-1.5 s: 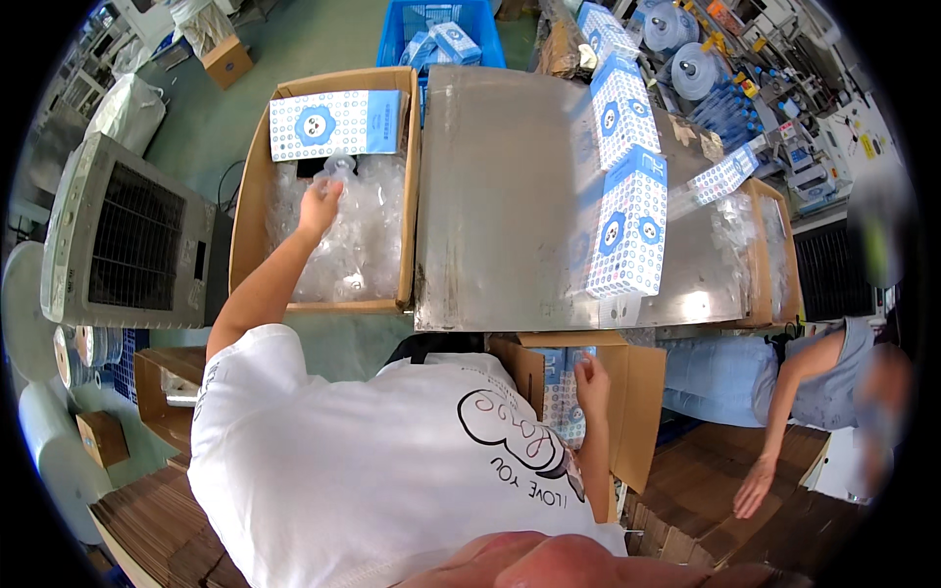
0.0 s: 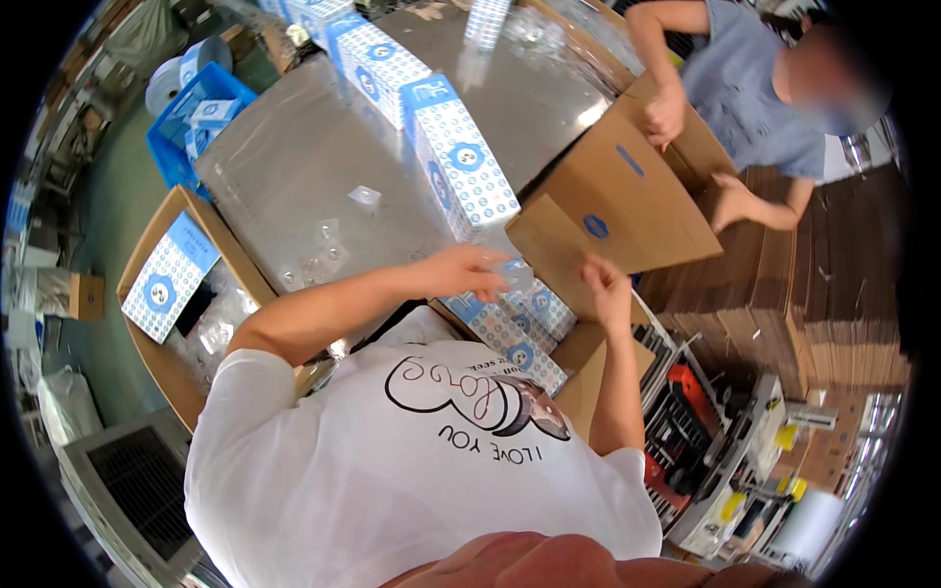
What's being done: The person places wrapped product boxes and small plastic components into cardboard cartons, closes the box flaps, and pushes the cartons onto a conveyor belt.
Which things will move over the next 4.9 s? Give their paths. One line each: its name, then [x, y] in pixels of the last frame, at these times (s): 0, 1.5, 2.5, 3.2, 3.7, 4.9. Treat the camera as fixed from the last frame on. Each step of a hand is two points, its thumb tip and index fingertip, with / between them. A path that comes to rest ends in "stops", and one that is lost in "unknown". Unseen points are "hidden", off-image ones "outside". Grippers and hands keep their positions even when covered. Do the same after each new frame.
brown cardboard carton: [551, 345] [546, 311] [546, 311] [546, 311] [575, 304] [580, 355]
blue and white tissue pack: [459, 159] [405, 165] [556, 306] [519, 317] [561, 325] hidden
blue and white tissue pack: [378, 68] [235, 137] [250, 147] stops
blue and white tissue pack: [319, 15] [319, 15] [643, 165] [561, 290] [592, 311] hidden
left hand: [496, 284]/[508, 265] [290, 173]/[282, 111] [536, 325]/[581, 289] [504, 302]/[525, 277] [525, 273]/[513, 258] [550, 317]/[555, 289]
right hand: [584, 271]/[583, 260] [399, 144]/[401, 94] [651, 279]/[713, 219] [588, 350]/[613, 339] [575, 364]/[604, 342] [588, 392]/[612, 372]

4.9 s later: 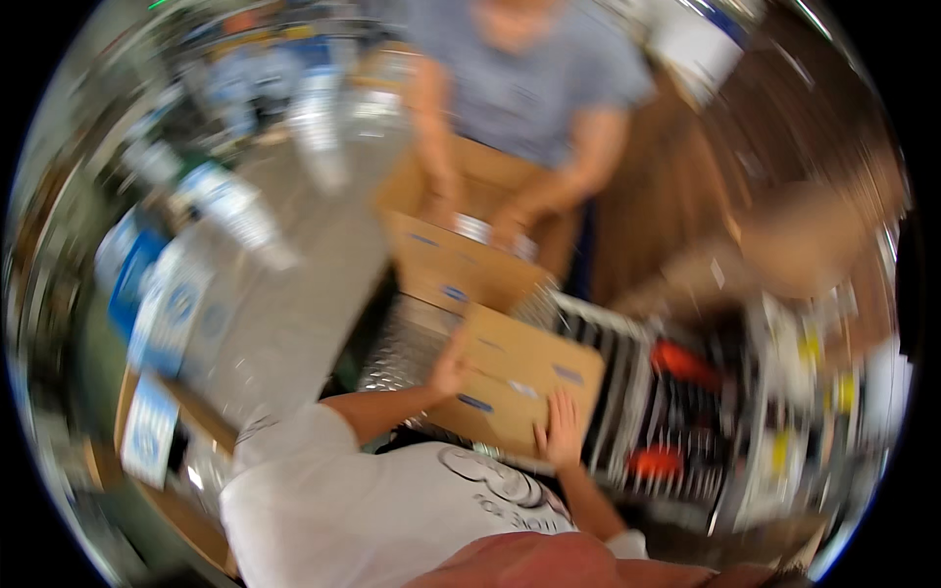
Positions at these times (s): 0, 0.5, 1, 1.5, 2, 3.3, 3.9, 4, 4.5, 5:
brown cardboard carton: [518, 390] [636, 395] [681, 406] hidden hidden hidden hidden hidden hidden hidden
left hand: [473, 363]/[465, 332] [598, 374]/[590, 347] [644, 407]/[639, 381] [314, 549]/[319, 551] [132, 497]/[132, 492] [64, 295]/[66, 296] [69, 204]/[69, 205] [65, 200]/[66, 201] [75, 159]/[74, 157] [84, 142]/[83, 142]
right hand: [540, 425]/[558, 394] [648, 410]/[667, 391] [631, 408]/[644, 389] [230, 500]/[209, 475] [141, 498]/[119, 480] [109, 241]/[112, 240] [93, 168]/[93, 169] [89, 159]/[90, 159] [83, 136]/[82, 136] [91, 135]/[92, 134]

